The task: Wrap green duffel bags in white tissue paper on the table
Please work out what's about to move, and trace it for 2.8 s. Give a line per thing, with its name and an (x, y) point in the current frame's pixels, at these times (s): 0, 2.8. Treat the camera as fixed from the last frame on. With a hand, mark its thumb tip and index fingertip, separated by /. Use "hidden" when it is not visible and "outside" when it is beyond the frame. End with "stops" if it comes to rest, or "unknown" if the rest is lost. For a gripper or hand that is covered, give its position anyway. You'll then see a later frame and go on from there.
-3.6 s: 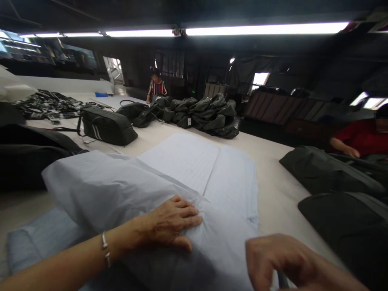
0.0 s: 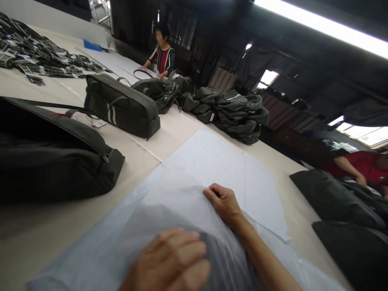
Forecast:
duffel bag wrapped in white tissue paper: (179, 238) (197, 255)
right hand: (203, 190)/(206, 198) (258, 245)/(263, 245)

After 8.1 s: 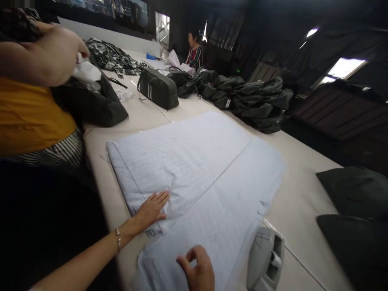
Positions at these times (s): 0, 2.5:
white tissue paper sheet: (179, 162) (192, 145)
left hand: (164, 213)/(171, 197) (208, 160)/(212, 158)
right hand: (179, 250)/(184, 256) (219, 170)/(223, 169)

